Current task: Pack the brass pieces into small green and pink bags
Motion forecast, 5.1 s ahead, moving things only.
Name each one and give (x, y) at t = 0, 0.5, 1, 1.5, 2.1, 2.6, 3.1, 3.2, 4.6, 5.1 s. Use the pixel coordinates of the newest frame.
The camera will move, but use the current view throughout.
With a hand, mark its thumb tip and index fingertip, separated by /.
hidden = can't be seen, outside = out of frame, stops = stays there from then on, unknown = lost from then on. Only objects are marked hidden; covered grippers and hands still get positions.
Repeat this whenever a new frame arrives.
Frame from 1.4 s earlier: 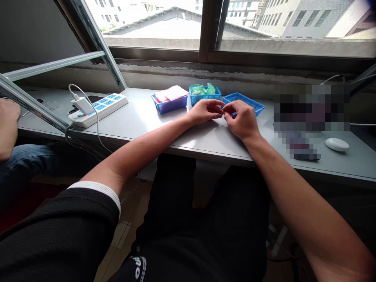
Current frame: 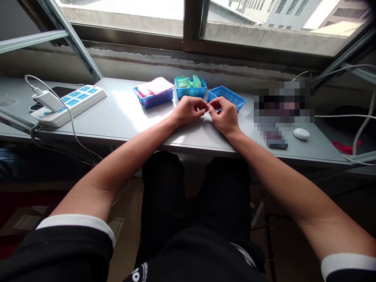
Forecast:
blue plastic bin: (154, 95) (154, 95) (154, 95) (154, 95) (154, 95) (154, 95) (154, 96) (155, 95) (181, 100) (171, 93)
stack of pink bags: (154, 86) (154, 86) (154, 86) (154, 86) (154, 86) (157, 86) (158, 86) (158, 86) (184, 113) (178, 110)
left hand: (205, 111)/(210, 109) (204, 106)/(208, 102) (214, 102)/(210, 106) (207, 105)/(210, 103) (193, 96)/(198, 91) (173, 89)/(171, 91) (154, 82)/(147, 78) (150, 87)/(144, 84) (183, 116)/(191, 94) (165, 88)/(172, 80)
right hand: (209, 106)/(209, 108) (210, 109)/(207, 104) (211, 106)/(209, 105) (211, 107)/(208, 107) (220, 100)/(224, 98) (219, 102)/(222, 106) (220, 104)/(223, 102) stops

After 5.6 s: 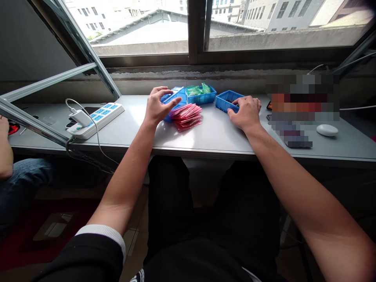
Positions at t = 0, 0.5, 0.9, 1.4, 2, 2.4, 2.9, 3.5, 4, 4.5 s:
blue plastic bin: (175, 103) (160, 102) stops
blue plastic bin: (201, 96) (201, 96) (201, 96) (201, 96) (201, 96) (202, 92) (217, 89) (224, 97) (219, 102) (219, 95)
stack of pink bags: (187, 117) (187, 117) (187, 117) (191, 115) (180, 112) stops
bunch of green bags: (200, 90) (200, 90) (200, 90) (200, 90) (200, 90) (201, 89) (215, 83) (220, 93) (208, 113) (206, 114)
left hand: (179, 99)/(174, 95) (153, 99)/(148, 92) (190, 108)/(190, 103) (198, 118)/(205, 114) (197, 100)/(197, 81) (200, 104)/(193, 83) (207, 101)/(211, 72) (203, 117)/(202, 90) (197, 107)/(198, 94) (209, 113)/(208, 96)
right hand: (229, 111)/(231, 105) (229, 111)/(231, 105) (229, 111)/(231, 105) (229, 111)/(231, 105) (230, 110)/(232, 106) (230, 109)/(232, 105) (222, 106)/(234, 78) (223, 106)/(241, 73) (218, 112)/(208, 90) (220, 107)/(204, 94)

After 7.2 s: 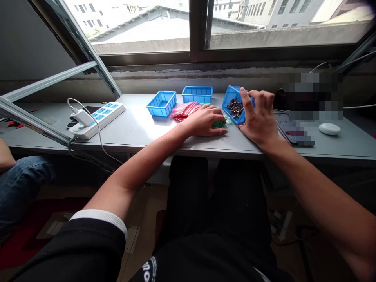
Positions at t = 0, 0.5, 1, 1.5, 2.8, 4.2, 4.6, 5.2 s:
blue plastic bin: (237, 105) (236, 103) (241, 101) (250, 97) (227, 94) (236, 95) stops
pile of brass pieces: (235, 109) (232, 113) (233, 114) (235, 120) stops
small green bag: hidden hidden hidden hidden hidden (205, 108) (206, 91) (208, 91)
left hand: (226, 132)/(225, 125) (225, 132)/(225, 124) (230, 135)/(239, 137) (228, 131)/(235, 133) (190, 100)/(194, 92) (192, 87)/(196, 88) (204, 98)/(204, 85) (204, 89)/(202, 88)
right hand: (242, 119)/(243, 89) (245, 113)/(236, 93) (245, 114)/(234, 96) (254, 110)/(241, 95) (233, 100)/(233, 100) (208, 108)/(205, 105) (210, 93)/(213, 86) (203, 95)/(212, 95)

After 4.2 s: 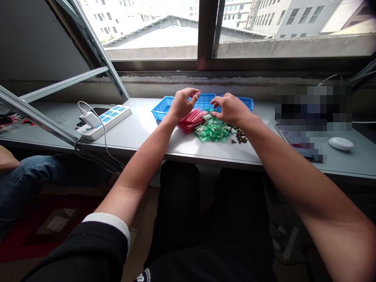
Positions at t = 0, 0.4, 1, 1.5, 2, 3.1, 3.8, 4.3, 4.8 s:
small green bag: (210, 114) (211, 98) (214, 98) (214, 99) (213, 96) (212, 100) (214, 97) (205, 94) (192, 100)
left hand: (198, 94)/(201, 94) (209, 105)/(210, 93) (210, 96)/(208, 95) (211, 96)/(212, 98) (208, 102)/(206, 91) (209, 101)/(207, 92) (211, 105)/(209, 92) (202, 96)/(203, 97) (193, 101)/(194, 97)
right hand: (213, 115)/(210, 112) (215, 101)/(219, 93) (208, 103)/(217, 102) (215, 102)/(218, 105) (209, 105)/(216, 100) (212, 102)/(216, 101) (210, 101)/(217, 96) (220, 104)/(219, 101) (216, 106)/(217, 103)

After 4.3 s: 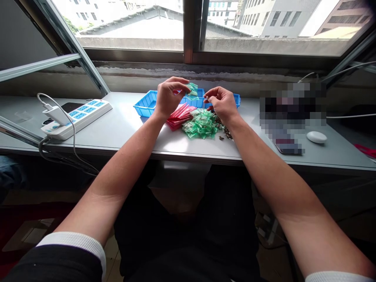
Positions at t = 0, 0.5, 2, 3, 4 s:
small green bag: (192, 89) (179, 95) hidden hidden hidden
small brass piece: hidden hidden hidden (216, 114) (203, 99)
left hand: (189, 91)/(190, 92) (180, 96)/(181, 92) (192, 99)/(195, 103) (195, 99)/(197, 104) (203, 103)/(204, 103)
right hand: (207, 99)/(206, 96) (203, 102)/(204, 99) (219, 115)/(217, 116) (220, 116)/(213, 115) (200, 99)/(201, 95)

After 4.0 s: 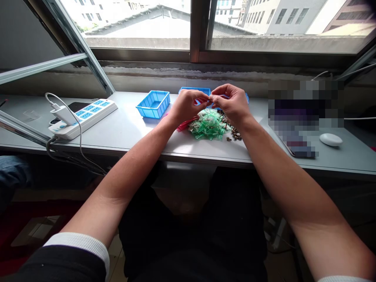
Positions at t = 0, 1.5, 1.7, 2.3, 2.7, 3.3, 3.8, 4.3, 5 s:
left hand: (210, 103)/(211, 103) (204, 102)/(208, 98) (205, 97)/(212, 85) (209, 100)/(210, 98) (207, 102)/(208, 102) (206, 97)/(211, 90) (212, 98)/(210, 98) (203, 104)/(209, 102) (215, 100)/(208, 104)
right hand: (207, 98)/(209, 95) (198, 102)/(210, 102) (203, 101)/(209, 95) (200, 100)/(207, 98) (201, 99)/(210, 101) (203, 95)/(208, 93) (200, 100)/(208, 99) stops

